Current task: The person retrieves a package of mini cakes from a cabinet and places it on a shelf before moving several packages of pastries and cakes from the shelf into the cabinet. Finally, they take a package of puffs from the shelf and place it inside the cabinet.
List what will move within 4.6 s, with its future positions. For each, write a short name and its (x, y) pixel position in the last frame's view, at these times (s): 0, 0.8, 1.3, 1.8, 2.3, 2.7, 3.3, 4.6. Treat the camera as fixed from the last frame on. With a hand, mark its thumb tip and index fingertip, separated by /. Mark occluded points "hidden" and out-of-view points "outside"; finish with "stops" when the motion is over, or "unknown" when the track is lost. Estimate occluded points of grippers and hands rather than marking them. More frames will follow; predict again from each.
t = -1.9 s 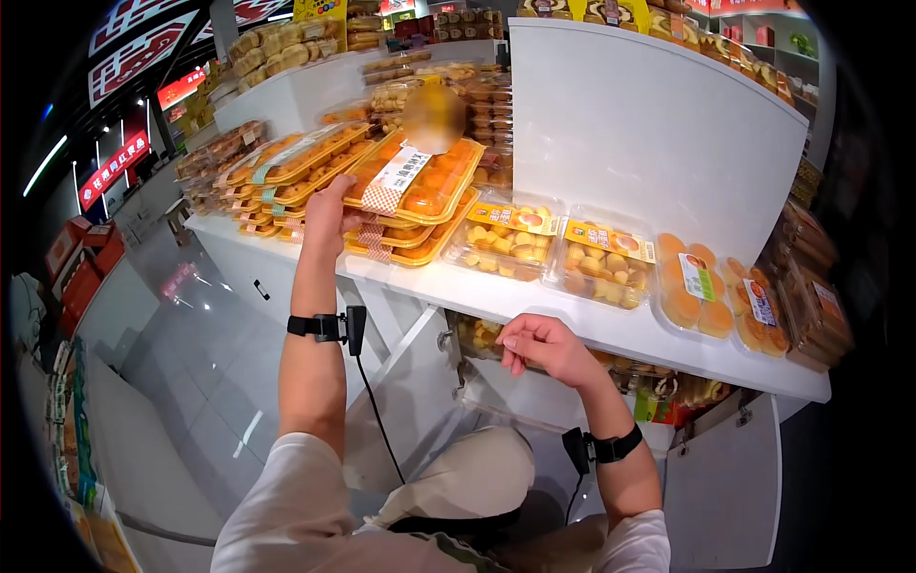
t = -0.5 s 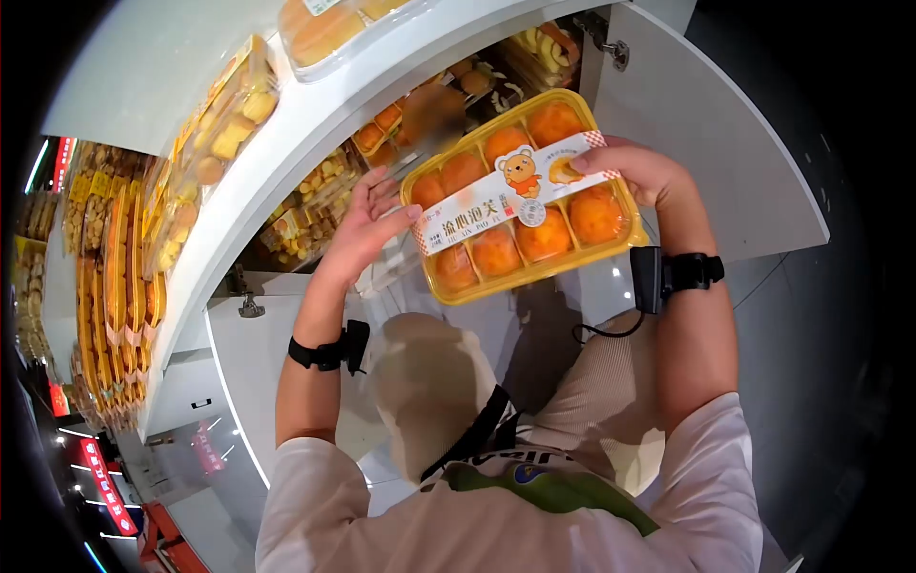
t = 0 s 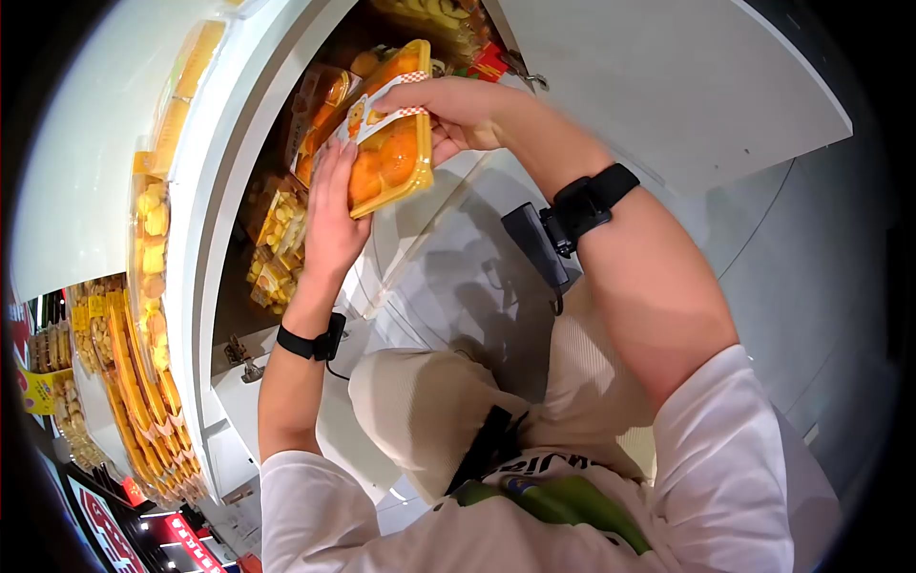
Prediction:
yellow tray of puff cakes: (375, 132) (298, 115) (309, 110) (301, 124) (307, 108) (300, 135) stops
yellow tray of puff cakes: (105, 464) (105, 464) (105, 464) (105, 464) (105, 464) (105, 464) (105, 464) (111, 429)
left hand: (359, 190)/(352, 140) (309, 131)/(283, 108) (322, 130)/(290, 119) (354, 146)/(324, 115) (327, 143)/(298, 125) (341, 144)/(304, 116) (129, 399)/(124, 395) (144, 428)/(115, 426)
right hand: (377, 102)/(379, 125) (396, 90)/(397, 104) (408, 97)/(407, 109) (407, 106)/(410, 115) (404, 109)/(407, 119) (394, 121)/(399, 129) (267, 334)/(275, 324) (189, 378)/(198, 375)

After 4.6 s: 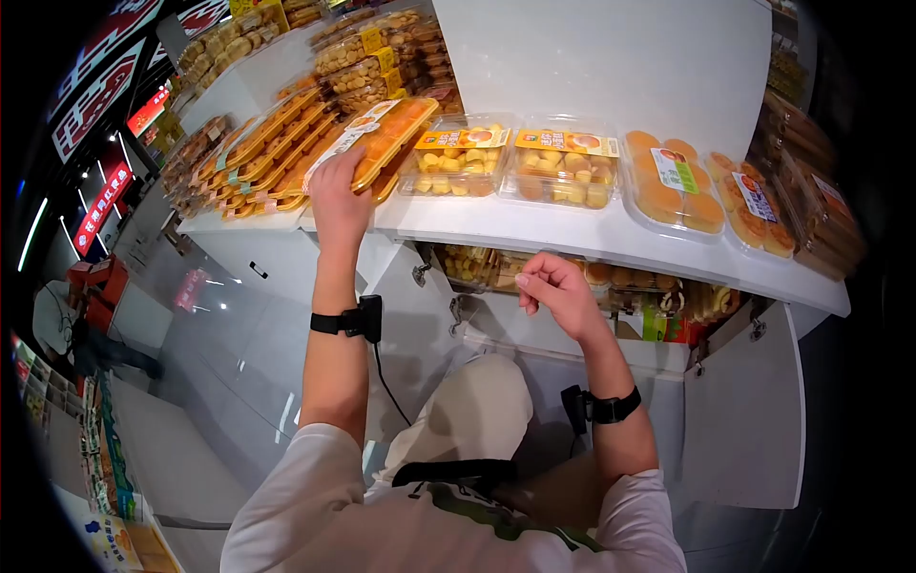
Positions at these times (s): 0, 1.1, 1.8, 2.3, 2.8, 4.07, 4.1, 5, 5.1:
yellow tray of puff cakes: (372, 142) (694, 398) (665, 346) (654, 286) (613, 224) hidden hidden hidden hidden
yellow tray of puff cakes: (369, 180) (369, 180) (369, 180) (369, 180) (369, 180) (369, 180) (369, 180) (359, 150) (360, 149)
left hand: (360, 180)/(358, 140) (605, 414)/(617, 414) (608, 303)/(613, 307) (586, 246)/(592, 245) (589, 206)/(596, 203) (587, 321)/(580, 313) (582, 324)/(575, 316) (350, 172)/(363, 190) (347, 171)/(360, 188)
right hand: (520, 274)/(521, 279) (773, 391)/(745, 370) (706, 363)/(684, 357) (661, 309)/(646, 306) (640, 298)/(632, 298) (606, 310)/(611, 315) (599, 312)/(604, 316) (527, 313)/(532, 322) (529, 317)/(533, 325)

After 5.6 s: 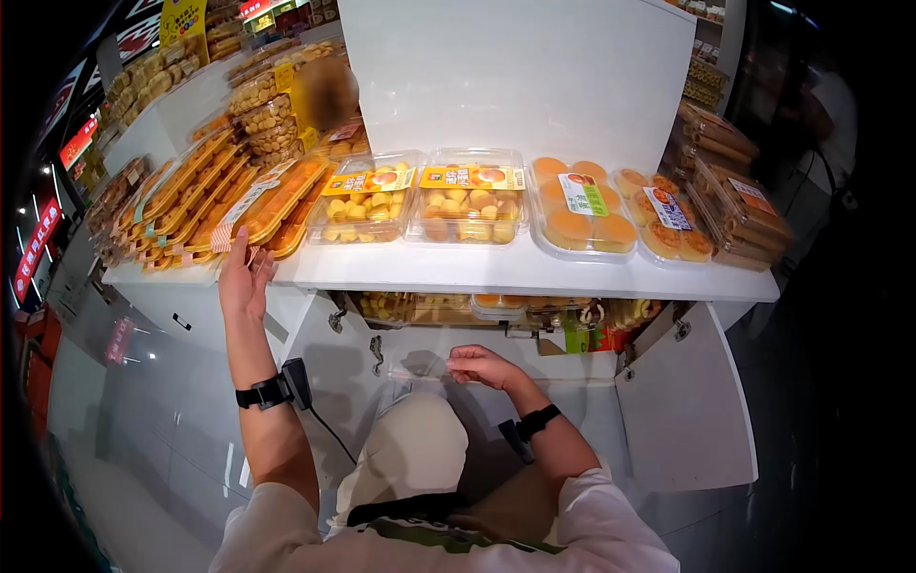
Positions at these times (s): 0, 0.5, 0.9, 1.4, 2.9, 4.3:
yellow tray of puff cakes: (266, 203) (269, 185) (462, 257) (550, 421) (468, 236) (497, 235)
left hand: (242, 228)/(251, 230) (237, 239)/(240, 224) (303, 285)/(344, 250) (472, 348)/(500, 354) (471, 234)/(480, 231) (502, 237)/(507, 244)
right hand: (449, 359)/(454, 367) (455, 357)/(462, 366) (546, 329)/(509, 337) (619, 360)/(580, 358) (594, 335)/(560, 336) (584, 335)/(566, 336)

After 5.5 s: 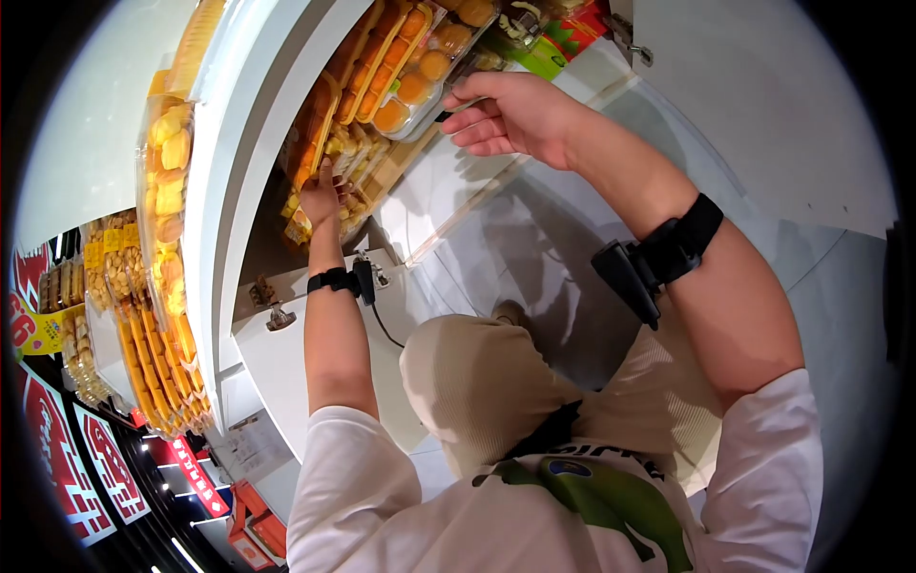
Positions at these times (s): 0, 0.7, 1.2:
yellow tray of puff cakes: (312, 132) (316, 102) hidden
left hand: (329, 156)/(333, 171) (356, 115)/(360, 131) (377, 222)/(402, 209)
right hand: (456, 86)/(450, 106) (450, 90)/(445, 106) (474, 95)/(494, 95)

